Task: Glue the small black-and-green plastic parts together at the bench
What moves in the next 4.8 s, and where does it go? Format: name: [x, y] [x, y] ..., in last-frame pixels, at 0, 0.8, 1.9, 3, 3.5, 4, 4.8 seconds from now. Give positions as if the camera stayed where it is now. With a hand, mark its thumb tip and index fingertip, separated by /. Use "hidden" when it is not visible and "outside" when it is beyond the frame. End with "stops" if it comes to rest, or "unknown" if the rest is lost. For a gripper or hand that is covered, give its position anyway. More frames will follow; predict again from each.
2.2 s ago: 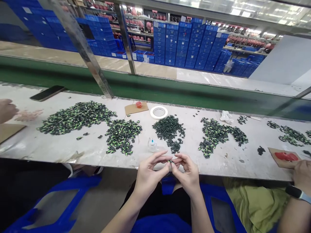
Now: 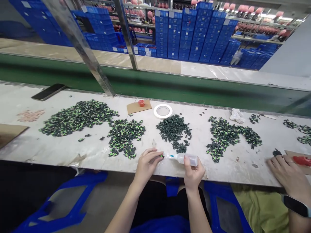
small glue bottle with blue nozzle: [186, 159] [178, 157] [179, 157] [155, 145] stops
small black-and-green plastic part: [162, 157] [162, 156] [162, 156] [154, 162] [157, 162] [167, 159] [170, 164]
tiny dark green plastic piece: hidden hidden hidden hidden [187, 144] [173, 159] [172, 164]
left hand: [161, 156]/[163, 154] [160, 155]/[161, 153] [160, 155]/[162, 154] [154, 162]/[155, 159] [153, 162]/[156, 163] [163, 160]/[167, 158] [169, 166]/[172, 163]
right hand: [185, 155]/[184, 160] [177, 154]/[178, 161] [177, 154]/[178, 161] [151, 151]/[159, 137] [186, 144]/[187, 144] [175, 159]/[173, 155] [172, 167]/[170, 165]

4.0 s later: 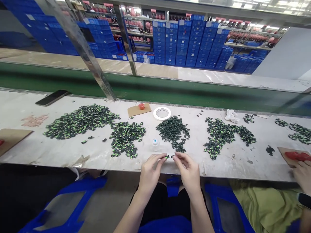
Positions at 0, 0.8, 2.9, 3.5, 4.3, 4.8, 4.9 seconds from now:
small glue bottle with blue nozzle: [155, 144] [155, 144] [165, 145] [173, 153] [176, 155] [168, 145] [170, 146]
crumpled white tissue: [232, 116] [232, 116] [221, 115] [187, 146] [190, 150] [194, 150] [194, 151]
left hand: [164, 158]/[167, 157] [169, 163]/[172, 161] [171, 150]/[173, 147] [179, 159]/[179, 145] [174, 158]/[177, 144] [174, 150]/[168, 138] [177, 153]/[174, 145]
right hand: [175, 156]/[173, 153] [173, 164]/[170, 162] [219, 120]/[219, 119] [189, 150]/[183, 149] [191, 153]/[186, 157] [196, 152]/[189, 152] [198, 152]/[190, 151]

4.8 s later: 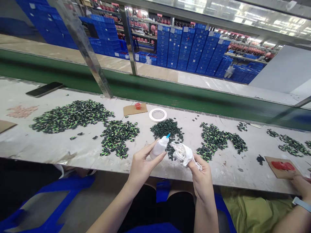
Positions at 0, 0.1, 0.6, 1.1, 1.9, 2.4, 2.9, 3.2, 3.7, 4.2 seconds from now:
small glue bottle with blue nozzle: [160, 147] [162, 149] [169, 158] [170, 159] [164, 145] [161, 158] [161, 158] [180, 164] [197, 168] [202, 169]
crumpled white tissue: [184, 154] [184, 155] [190, 155] [184, 154] [222, 134] [219, 124] stops
left hand: [165, 152]/[161, 140] [168, 156]/[166, 147] [170, 164]/[177, 162] [171, 166]/[172, 149] [169, 150]/[167, 141] [158, 163]/[171, 157] [161, 164]/[168, 149] [154, 148]/[156, 143] [143, 140]/[142, 132] [150, 152]/[155, 143]
right hand: [187, 157]/[180, 156] [188, 157]/[181, 155] [191, 159]/[187, 162] [184, 160]/[179, 161] [218, 137]/[224, 134] [216, 125]/[217, 123] [165, 177]/[167, 157] [184, 166]/[178, 163] [203, 169]/[199, 162] [210, 167]/[201, 163]

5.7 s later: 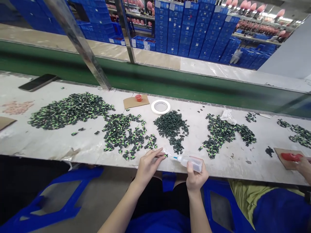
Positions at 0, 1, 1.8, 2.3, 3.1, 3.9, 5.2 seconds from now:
small glue bottle with blue nozzle: [190, 163] [183, 159] [198, 144] [193, 140] stops
small black-and-green plastic part: [166, 155] [166, 155] [166, 155] [166, 155] [171, 155] [174, 155] [189, 157]
tiny dark green plastic piece: hidden hidden hidden hidden [179, 155] [175, 154] [190, 157]
left hand: [164, 156]/[165, 149] [164, 155]/[166, 150] [164, 156]/[166, 151] [164, 157]/[166, 151] [168, 156]/[170, 154] [171, 158]/[175, 154] [171, 160]/[173, 149]
right hand: [189, 161]/[189, 160] [183, 156]/[183, 159] [192, 145]/[204, 145] [185, 141]/[196, 138] [180, 156]/[178, 153] [176, 157]/[174, 157] [192, 159]/[191, 156]

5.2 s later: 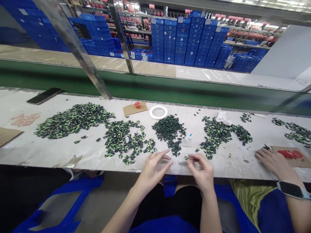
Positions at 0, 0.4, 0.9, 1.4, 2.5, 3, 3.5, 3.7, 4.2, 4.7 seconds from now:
small glue bottle with blue nozzle: [188, 140] [188, 140] [190, 149] [195, 159] [182, 156] [189, 156] [163, 151] [163, 151] [164, 153] [164, 153]
small black-and-green plastic part: hidden hidden [166, 147] [167, 157] [168, 158] [167, 157] [157, 157] [150, 155] [153, 157] [163, 161]
tiny dark green plastic piece: hidden hidden hidden hidden hidden hidden hidden hidden [178, 153] [179, 159]
left hand: [169, 162]/[171, 151] [147, 144]/[159, 143] [160, 147]/[167, 147] [165, 159]/[168, 155] [165, 158]/[166, 158] [165, 159]/[166, 157] [155, 157]/[157, 157] [146, 156]/[148, 157] [149, 159]/[152, 157] [161, 163]/[163, 160]
right hand: [189, 160]/[188, 157] [185, 146]/[196, 137] [183, 150]/[189, 149] [194, 155]/[191, 158] [181, 152]/[181, 157] [189, 151]/[187, 154] [161, 154]/[169, 147] [158, 155]/[167, 146] [179, 152]/[175, 154] [181, 161]/[176, 159]

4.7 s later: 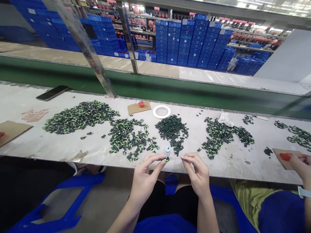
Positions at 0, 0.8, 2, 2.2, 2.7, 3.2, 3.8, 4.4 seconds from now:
small glue bottle with blue nozzle: [168, 151] [168, 151] [168, 151] [168, 151] [168, 151] [168, 151] [168, 151] [192, 155]
small black-and-green plastic part: [167, 159] [171, 161] [174, 166] [176, 165] [176, 168] [176, 170] hidden hidden
tiny dark green plastic piece: [182, 158] [173, 160] [175, 166] [177, 165] [177, 168] [177, 170] hidden hidden
left hand: [165, 161]/[167, 158] [169, 164]/[172, 161] [172, 167]/[176, 165] [173, 168]/[178, 165] [171, 166]/[177, 166] [171, 167]/[177, 170] [156, 147]/[157, 149] [161, 151]/[165, 153]
right hand: [184, 160]/[179, 158] [174, 162]/[173, 162] [174, 167]/[178, 162] [177, 168]/[179, 162] [178, 171]/[181, 160] [176, 170]/[179, 163] [167, 160]/[175, 146] [190, 160]/[193, 160]

